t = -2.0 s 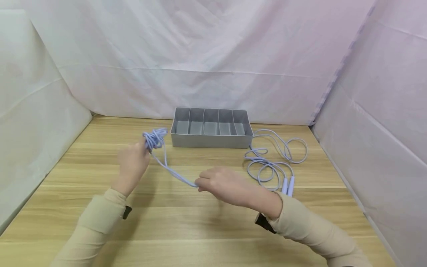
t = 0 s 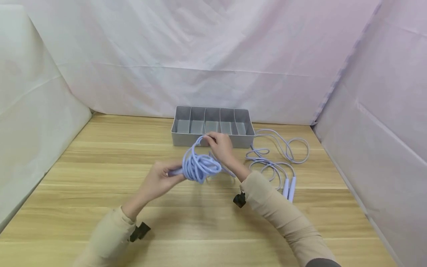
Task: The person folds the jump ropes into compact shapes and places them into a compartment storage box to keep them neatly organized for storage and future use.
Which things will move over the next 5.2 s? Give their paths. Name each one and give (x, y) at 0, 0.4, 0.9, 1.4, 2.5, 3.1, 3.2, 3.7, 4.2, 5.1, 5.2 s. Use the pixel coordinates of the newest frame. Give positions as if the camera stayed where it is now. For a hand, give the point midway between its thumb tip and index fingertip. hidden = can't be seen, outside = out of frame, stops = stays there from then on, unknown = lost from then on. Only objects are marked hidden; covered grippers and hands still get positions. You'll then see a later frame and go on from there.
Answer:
lavender jump rope: (197, 168) (173, 143) (166, 138) (164, 133) (158, 138) (200, 179) (207, 189) (211, 188) (190, 159) (171, 144) (171, 145)
left hand: (190, 173) (168, 150) (163, 145) (161, 140) (150, 144) (190, 182) (196, 188) (201, 189) (183, 163) (165, 150) (165, 149)
right hand: (203, 139) (203, 150) (196, 162) (198, 164) (211, 177) (209, 139) (210, 135) (215, 136) (206, 163) (204, 188) (205, 190)

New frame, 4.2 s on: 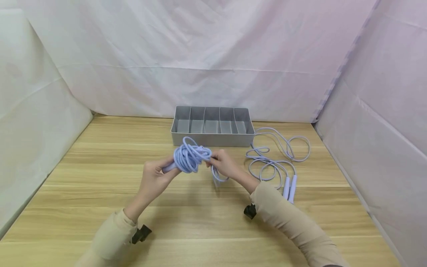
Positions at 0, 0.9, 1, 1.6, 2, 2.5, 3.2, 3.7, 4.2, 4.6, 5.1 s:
lavender jump rope: (189, 158) (170, 143) (170, 144) (161, 140) (166, 144) (178, 158) (211, 197) (212, 192) (194, 166) (183, 158) (172, 151)
left hand: (182, 163) (164, 150) (164, 149) (155, 145) (160, 149) (169, 163) (202, 197) (203, 195) (186, 171) (178, 163) (168, 158)
right hand: (205, 162) (204, 187) (205, 189) (206, 191) (203, 196) (208, 171) (201, 143) (202, 151) unknown

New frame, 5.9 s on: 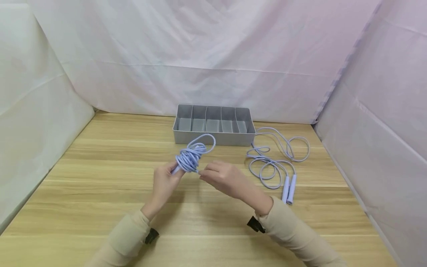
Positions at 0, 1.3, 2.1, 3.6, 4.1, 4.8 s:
left hand: (186, 165) (186, 164) (178, 161) (182, 166) stops
right hand: (200, 177) (213, 131) (202, 144) (200, 158) (204, 158) (203, 163)

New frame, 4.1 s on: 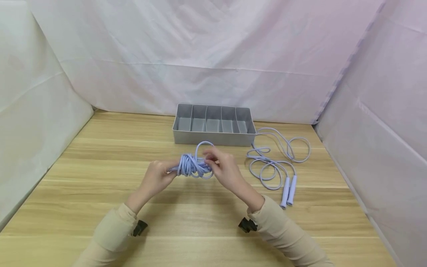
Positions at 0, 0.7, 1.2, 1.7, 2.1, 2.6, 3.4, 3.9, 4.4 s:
lavender jump rope: (191, 165) (190, 166) (192, 164) (189, 159) (188, 157) (188, 153) (196, 143) (204, 144) (213, 135)
left hand: (180, 167) (181, 168) (183, 168) (185, 164) (184, 166) (183, 164) (196, 153) (199, 155) (205, 141)
right hand: (204, 159) (203, 164) (207, 163) (203, 156) (195, 160) (192, 161) (208, 139) (212, 140) (219, 132)

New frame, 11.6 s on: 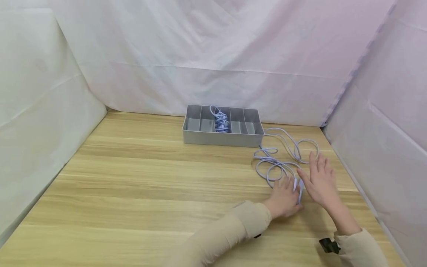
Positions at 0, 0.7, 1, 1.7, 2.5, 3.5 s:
lavender jump rope: (283, 162) (283, 163) (283, 163) (282, 162) (276, 163) (273, 162)
left hand: (306, 198) (308, 198) (305, 200) (293, 196) (271, 186) (259, 180)

